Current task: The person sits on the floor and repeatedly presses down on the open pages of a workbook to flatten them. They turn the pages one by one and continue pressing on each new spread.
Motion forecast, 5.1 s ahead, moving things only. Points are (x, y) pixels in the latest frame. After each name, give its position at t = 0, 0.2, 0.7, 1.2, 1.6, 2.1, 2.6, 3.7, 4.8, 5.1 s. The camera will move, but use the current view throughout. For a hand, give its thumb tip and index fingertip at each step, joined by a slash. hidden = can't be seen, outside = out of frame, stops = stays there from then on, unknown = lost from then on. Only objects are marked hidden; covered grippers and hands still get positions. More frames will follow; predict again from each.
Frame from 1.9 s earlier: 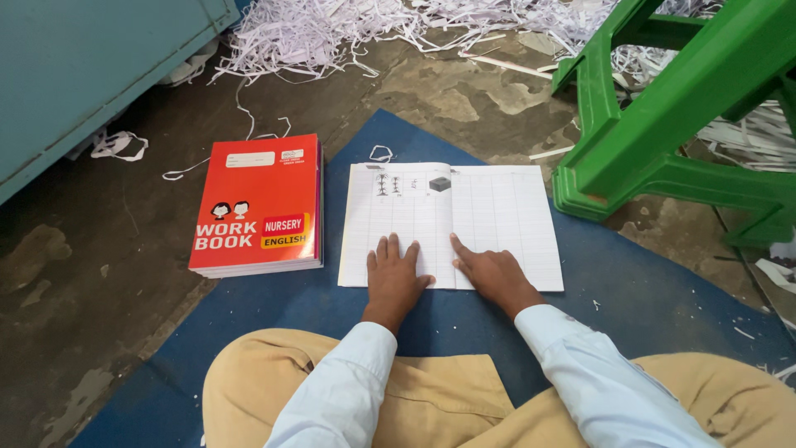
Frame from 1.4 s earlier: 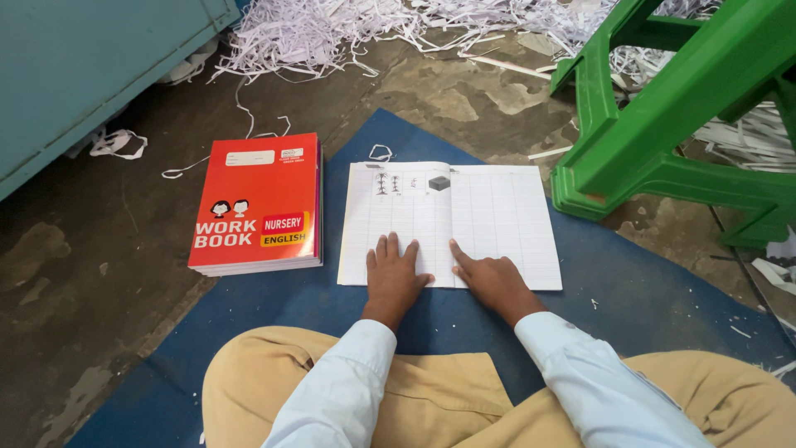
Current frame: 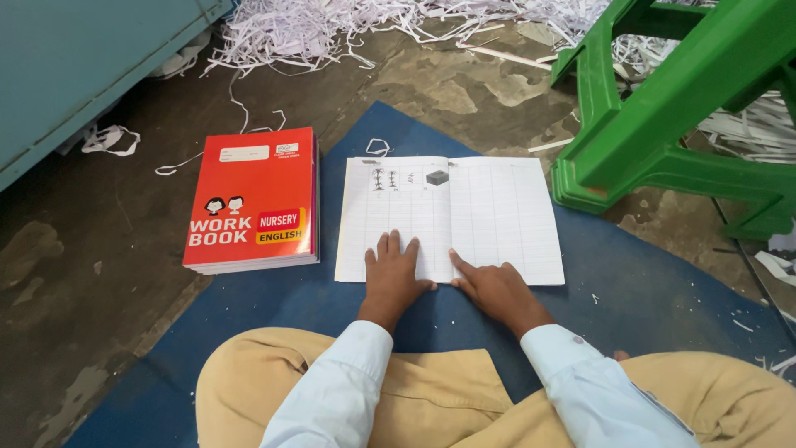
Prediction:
left hand: (433, 289)/(414, 238) (432, 288)/(413, 238) (450, 285)/(440, 240) (449, 296)/(449, 259) (450, 296)/(447, 259) (450, 296)/(446, 260) (450, 295)/(446, 260) (451, 295)/(446, 261) (452, 293)/(446, 261) (453, 287)/(447, 258)
right hand: (453, 281)/(451, 251) (454, 281)/(452, 252) (476, 268)/(476, 277) (490, 246)/(473, 258) (537, 228)/(508, 230) (547, 224)/(542, 221) (550, 239)/(583, 232) (543, 252)/(565, 237) (546, 231)/(556, 227) (514, 226)/(525, 212)

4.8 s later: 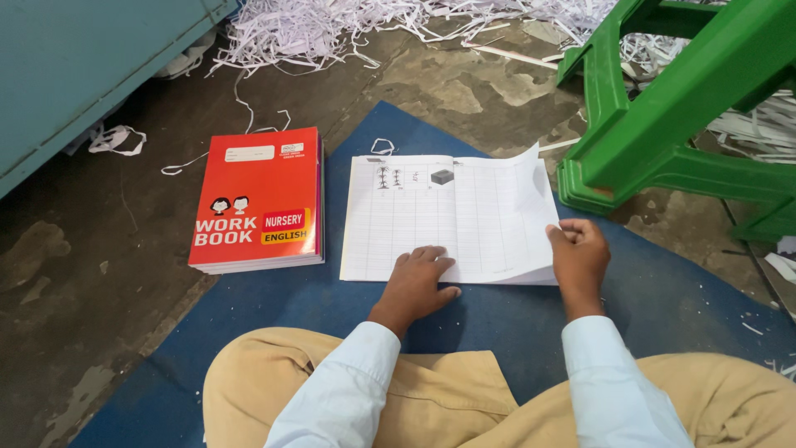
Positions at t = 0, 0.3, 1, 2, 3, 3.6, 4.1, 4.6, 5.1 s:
left hand: (455, 293)/(450, 261) (456, 287)/(450, 258) (445, 239)/(432, 235) (415, 246)/(420, 244) (391, 255)/(384, 256) (386, 254)/(376, 254) (399, 259)/(377, 256) (393, 255)/(393, 247) (429, 269)/(392, 241)
right hand: (550, 231)/(561, 227) (518, 226)/(529, 212) (474, 233)/(466, 236) (479, 236)/(483, 252) (491, 220)/(494, 265) (483, 249)/(484, 252) (478, 245)/(491, 255) (480, 252)/(482, 252) (464, 250)/(476, 256)

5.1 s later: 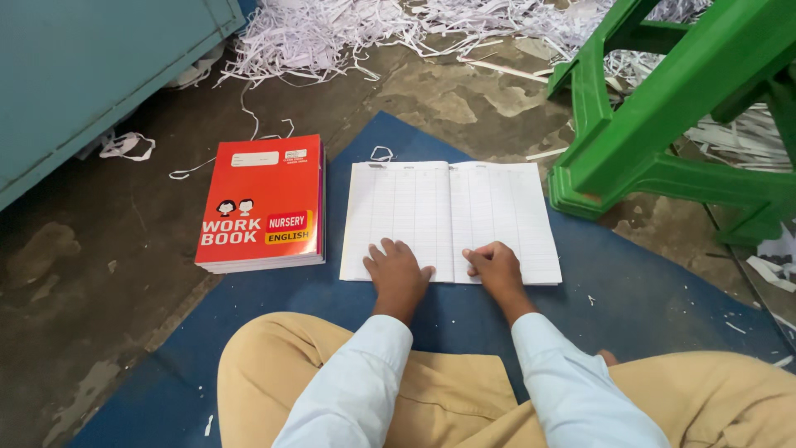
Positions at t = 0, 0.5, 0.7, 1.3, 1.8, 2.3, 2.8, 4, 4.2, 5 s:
left hand: (431, 270)/(395, 243) (431, 273)/(395, 241) (429, 273)/(395, 242) (430, 272)/(436, 244) (442, 276)/(437, 245) (441, 277)/(436, 246) (441, 273)/(435, 243) (440, 274)/(427, 241) stops
right hand: (465, 252)/(476, 258) (459, 250)/(472, 263) (463, 255)/(469, 251) (463, 255)/(465, 255) (452, 261)/(451, 232) (449, 265)/(448, 237) (447, 263)/(452, 231) (441, 258)/(445, 227) stops

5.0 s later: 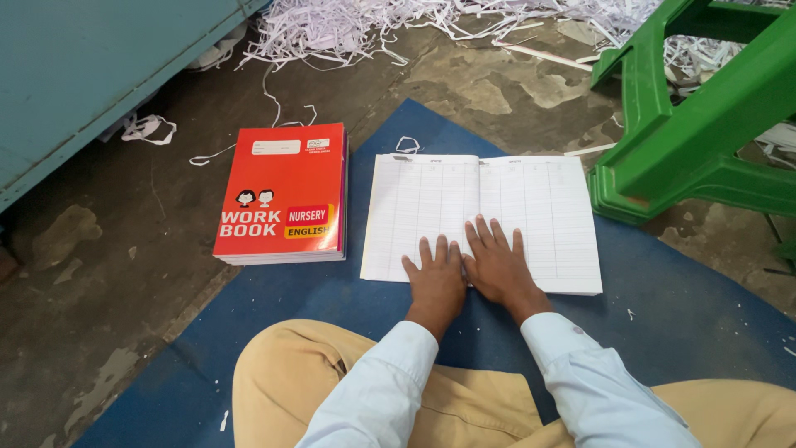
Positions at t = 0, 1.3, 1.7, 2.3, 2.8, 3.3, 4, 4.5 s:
right hand: (466, 259)/(470, 224) (467, 236)/(466, 203) (466, 230)/(465, 196) (465, 225)/(464, 190) (464, 215)/(461, 183) (460, 211)/(460, 174) (462, 214)/(459, 171) (461, 213)/(471, 170)

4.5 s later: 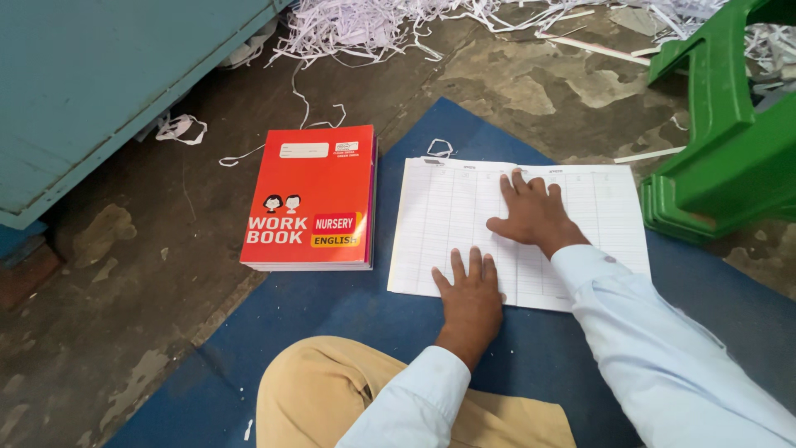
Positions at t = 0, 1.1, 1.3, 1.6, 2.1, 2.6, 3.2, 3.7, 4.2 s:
left hand: (501, 297)/(486, 255) (501, 297)/(487, 256) (501, 298)/(487, 256) (500, 296)/(486, 256) (502, 297)/(487, 255) (484, 294)/(486, 255) stops
right hand: (494, 225)/(508, 178) (497, 239)/(506, 202) (495, 242)/(507, 205) (493, 247)/(506, 209) (494, 249)/(507, 212) (493, 252)/(507, 215) (491, 260)/(508, 221) stops

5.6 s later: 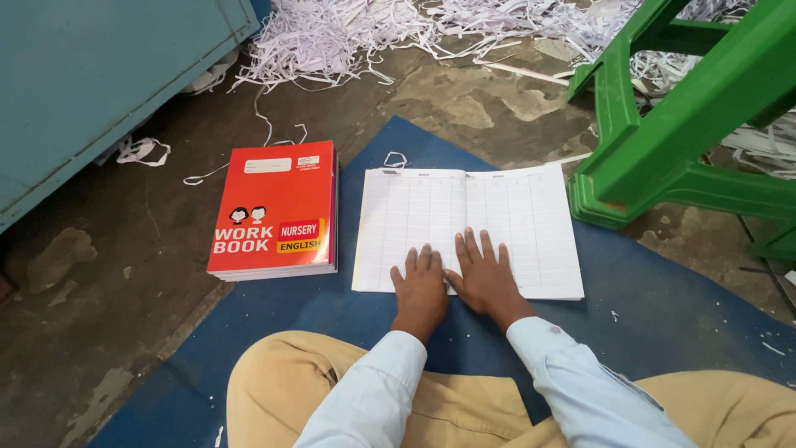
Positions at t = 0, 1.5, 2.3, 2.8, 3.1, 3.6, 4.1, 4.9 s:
right hand: (447, 273)/(461, 235) (449, 286)/(462, 248) (454, 302)/(463, 252) (450, 314)/(463, 264) (449, 319)/(463, 268) (447, 327)/(463, 273) (449, 324)/(463, 277) (476, 289)/(476, 273)

